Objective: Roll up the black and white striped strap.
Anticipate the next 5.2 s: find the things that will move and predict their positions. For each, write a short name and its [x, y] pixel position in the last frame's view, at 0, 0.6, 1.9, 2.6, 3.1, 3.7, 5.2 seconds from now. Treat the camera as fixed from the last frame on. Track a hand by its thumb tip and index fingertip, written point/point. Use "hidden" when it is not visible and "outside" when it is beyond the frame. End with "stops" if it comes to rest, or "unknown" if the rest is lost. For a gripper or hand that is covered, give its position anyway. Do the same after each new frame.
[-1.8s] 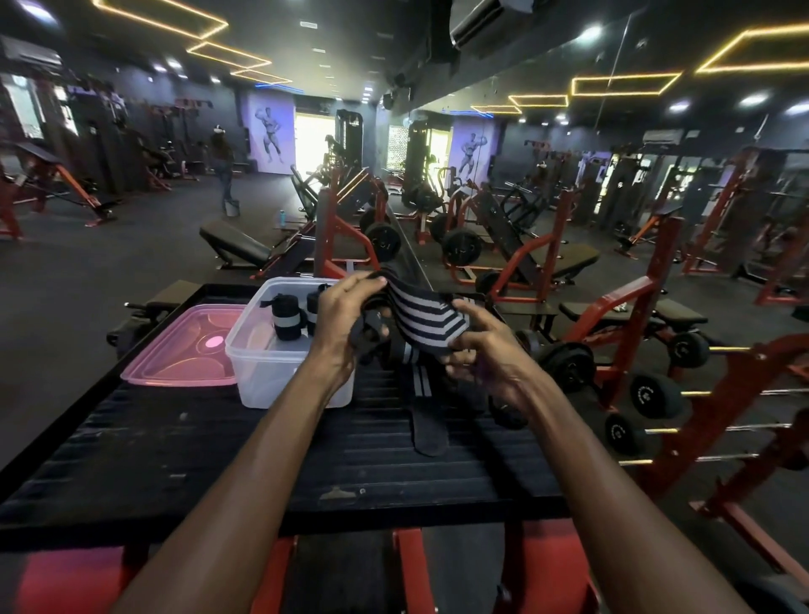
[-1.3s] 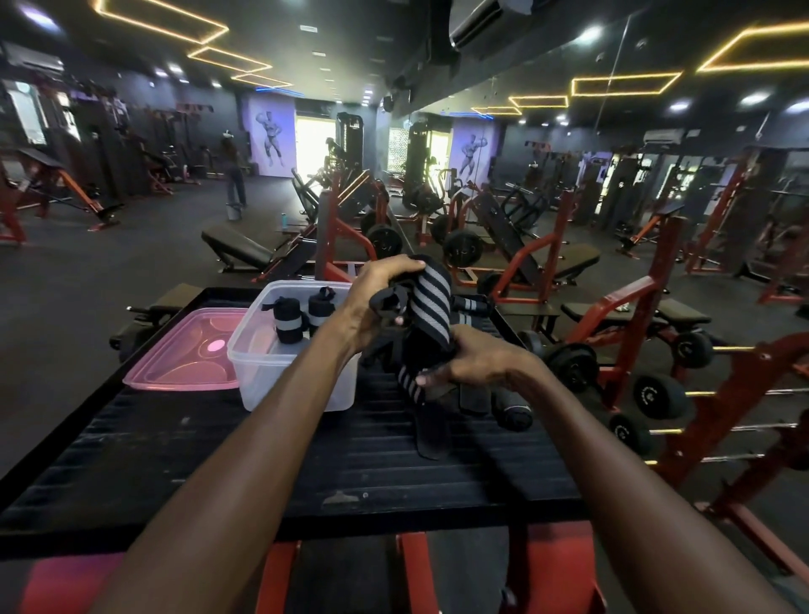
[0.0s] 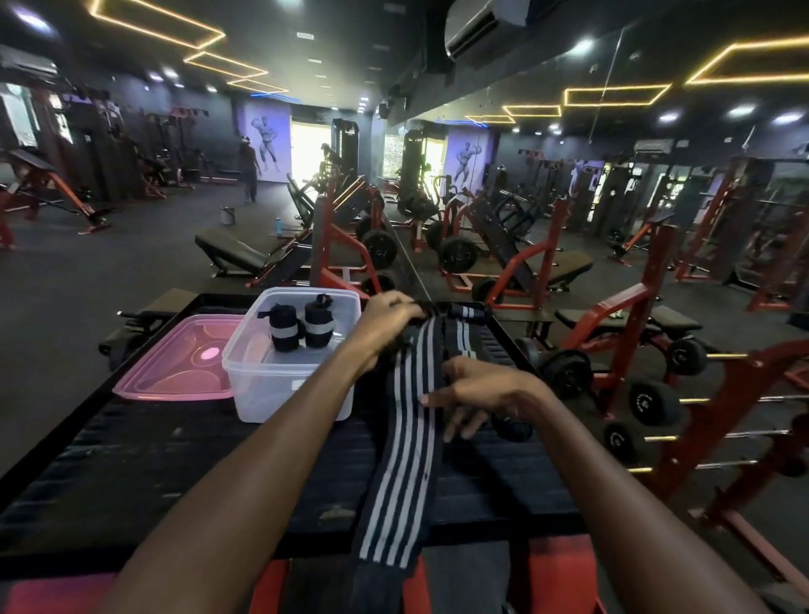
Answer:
black and white striped strap: [411, 437] [423, 450] [420, 449] [422, 444] [419, 444] [421, 446] [430, 447]
left hand: [423, 313]/[423, 313] [433, 329]/[440, 342] [422, 357]/[423, 350] [421, 352]/[425, 345] [421, 357]/[424, 345] [419, 354]/[423, 344] [427, 354]/[428, 346]
right hand: [422, 401]/[423, 399] [442, 358]/[447, 356] [437, 353]/[438, 348] stops

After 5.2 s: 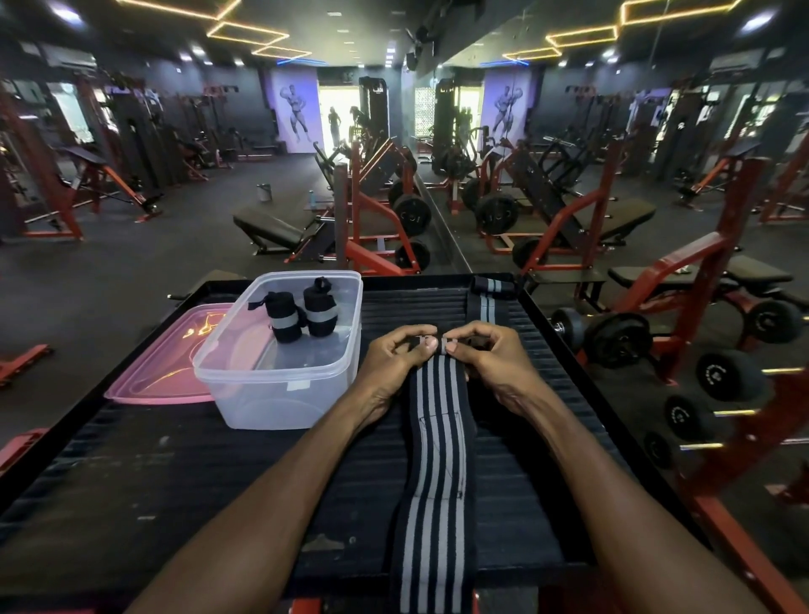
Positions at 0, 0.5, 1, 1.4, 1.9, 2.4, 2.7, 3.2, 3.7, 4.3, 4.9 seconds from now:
black and white striped strap: [439, 456] [437, 454] [439, 445] [442, 442] [439, 435] [443, 420] [444, 419] [447, 413] [456, 399] [444, 393] [459, 373]
black strap with two grey stripes: hidden hidden [423, 335] [423, 335] [423, 335] [423, 335] [423, 335] [423, 335] [423, 335] [423, 340] [418, 360]
left hand: [435, 346]/[437, 334] [433, 335]/[441, 348] [432, 339]/[428, 349] [433, 334]/[436, 354] [438, 346]/[440, 352] [441, 345]/[439, 361] [441, 352]/[438, 352] [435, 334]/[443, 352] [428, 355]/[447, 353] [444, 364]/[452, 358] [430, 364]/[438, 366]
right hand: [444, 345]/[445, 340] [440, 349]/[439, 341] [435, 355]/[434, 346] [442, 354]/[441, 345] [443, 352]/[445, 348] [442, 363]/[443, 350] [440, 359]/[442, 356] [446, 355]/[444, 341] [464, 338]/[463, 333] [475, 324]/[472, 327] [492, 323]/[486, 326]

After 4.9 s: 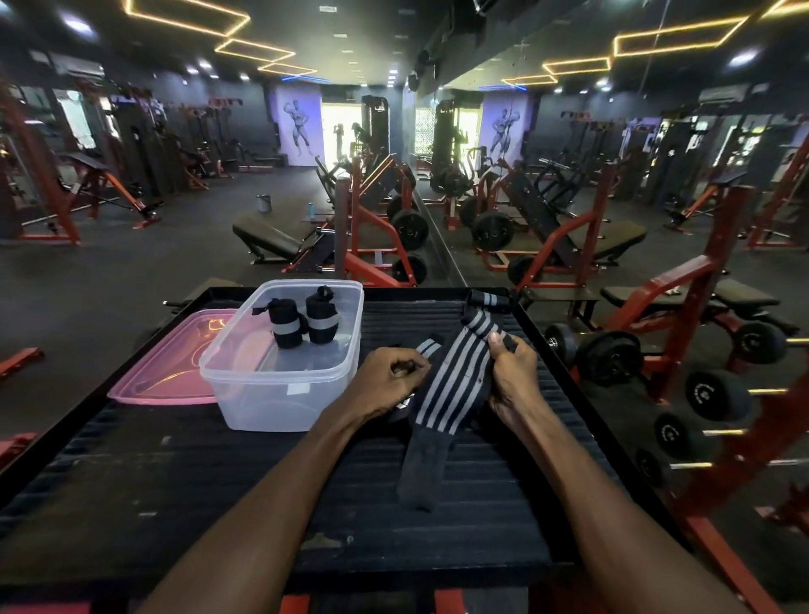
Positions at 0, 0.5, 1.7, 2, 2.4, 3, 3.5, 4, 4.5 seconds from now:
black and white striped strap: [455, 382] [448, 393] [452, 387] [439, 384] [439, 379] [441, 380] [443, 355] [453, 350] [452, 351]
black strap with two grey stripes: [416, 367] [407, 396] stops
left hand: [428, 372]/[434, 374] [413, 347]/[421, 348] [452, 339]/[452, 339] [446, 345]/[451, 336] [440, 341]/[447, 343] [437, 336]/[449, 339] [449, 337]/[453, 334] [450, 340]/[453, 339] [454, 333]/[454, 342]
right hand: [487, 334]/[481, 337] [458, 349]/[455, 343] [461, 348]/[460, 335] [458, 342]/[452, 343] [459, 340]/[450, 342] [461, 339]/[451, 337] [463, 348]/[455, 329] [455, 353]/[457, 329] [458, 355]/[457, 328]

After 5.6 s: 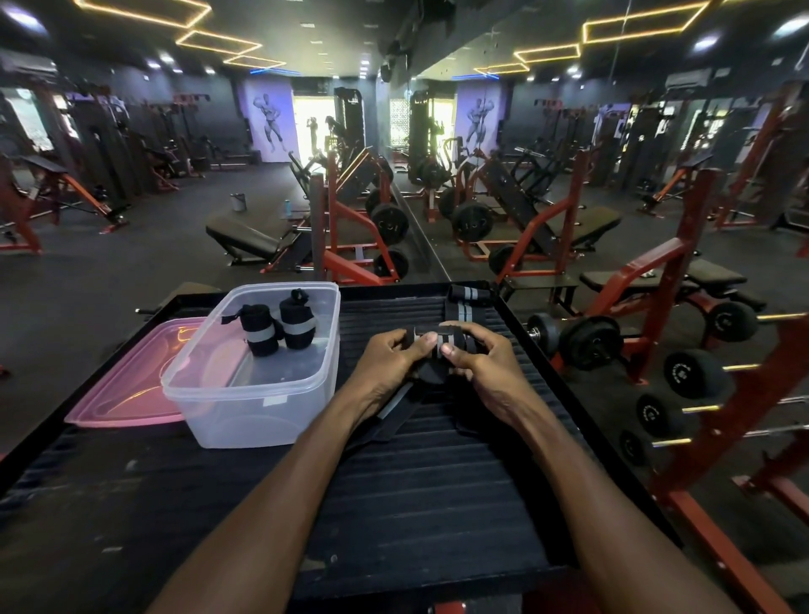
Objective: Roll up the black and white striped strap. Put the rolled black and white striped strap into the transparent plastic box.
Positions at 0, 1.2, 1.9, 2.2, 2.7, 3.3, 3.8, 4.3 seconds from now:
black and white striped strap: [437, 349] [438, 354] [443, 374] [439, 389] [429, 370] stops
rolled black wrist wrap: hidden hidden [516, 385] [510, 361] [381, 309] [244, 314] [222, 317] [226, 316]
left hand: [435, 338]/[434, 343] [448, 369]/[427, 343] [463, 395]/[457, 358] [455, 366]/[444, 335] [392, 341]/[378, 279] [263, 311]/[240, 258] [260, 346]/[248, 284] [257, 346]/[252, 286]
right hand: [439, 347]/[438, 331] [474, 329]/[472, 325] [498, 396]/[507, 376] [495, 336]/[499, 337] [376, 288]/[379, 284] [249, 294]/[261, 279] [235, 297]/[239, 307] [245, 307]/[264, 301]

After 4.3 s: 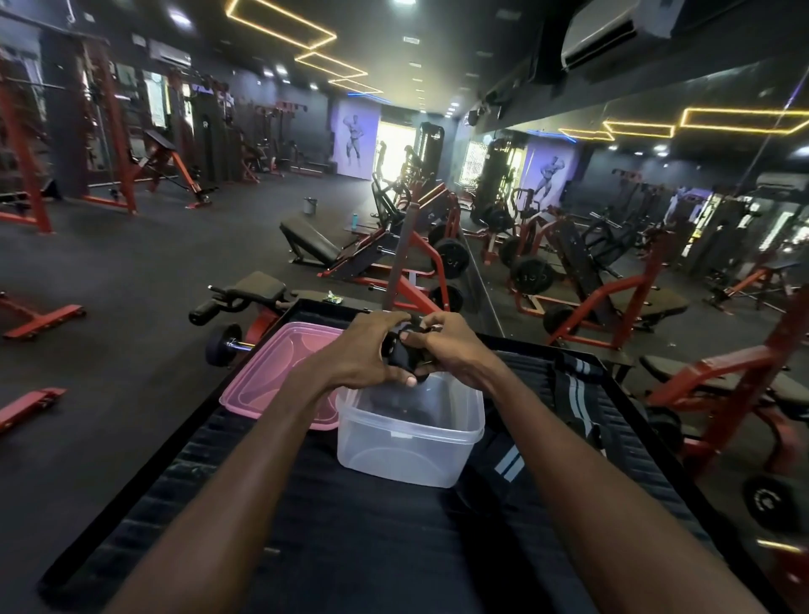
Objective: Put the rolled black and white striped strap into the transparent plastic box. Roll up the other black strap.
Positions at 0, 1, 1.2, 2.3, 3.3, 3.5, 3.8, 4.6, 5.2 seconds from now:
black and white striped strap: [597, 443] [597, 443] [597, 443] [581, 477] [416, 368] [407, 376] [400, 372] stops
rolled black wrist wrap: [402, 348] [376, 367] [377, 364] [375, 372] stops
left hand: [417, 382]/[412, 320] [364, 347]/[374, 338] [369, 342]/[376, 336] [533, 390]/[539, 401] [393, 350]/[391, 337] [390, 347]/[390, 336] [387, 349]/[386, 339] [503, 356]/[505, 361] [548, 416]/[529, 384]
right hand: [404, 339]/[415, 335] [373, 369]/[377, 362] [387, 366]/[392, 352] [580, 467]/[591, 452] [413, 363]/[418, 352] [406, 363]/[414, 355] [400, 358]/[406, 353] [535, 356]/[525, 361] [537, 446]/[549, 404]

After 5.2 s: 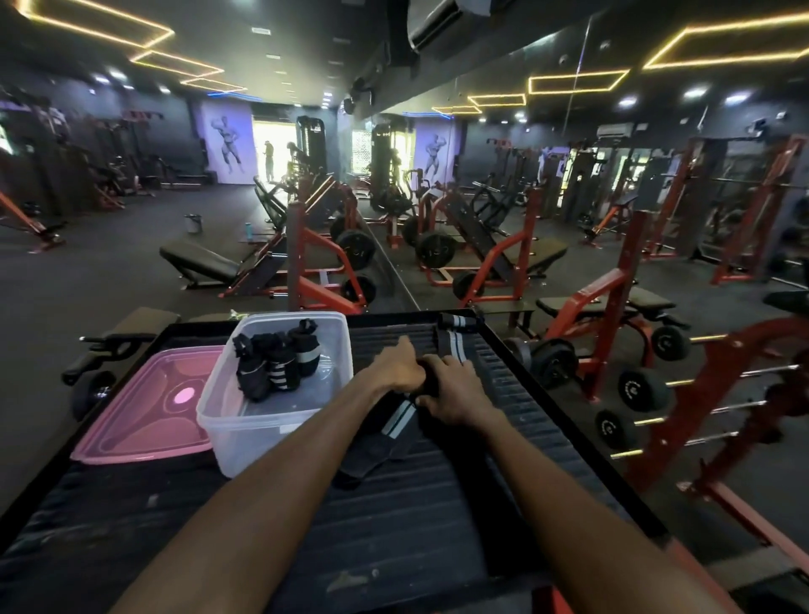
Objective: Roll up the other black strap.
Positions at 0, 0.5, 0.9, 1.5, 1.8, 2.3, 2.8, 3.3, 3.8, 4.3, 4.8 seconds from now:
black strap with two grey stripes: [399, 418] [450, 396] [478, 421] [455, 428] [461, 434] [454, 425] [445, 434] [452, 436] stops
left hand: [420, 372]/[404, 348] [425, 331]/[419, 349] [430, 368]/[429, 342] [424, 368]/[422, 358] [418, 353]/[420, 362] [423, 328]/[418, 346] [416, 350]/[412, 365] [416, 358]/[415, 356] stops
right hand: [418, 401]/[424, 361] [441, 346]/[450, 357] [443, 356]/[438, 360] [424, 394]/[432, 390] [434, 374]/[423, 360] [416, 354]/[418, 344] [414, 357]/[420, 365] [417, 357]/[417, 360] [420, 364]/[420, 355] [421, 361]/[425, 353] [420, 356]/[422, 352]

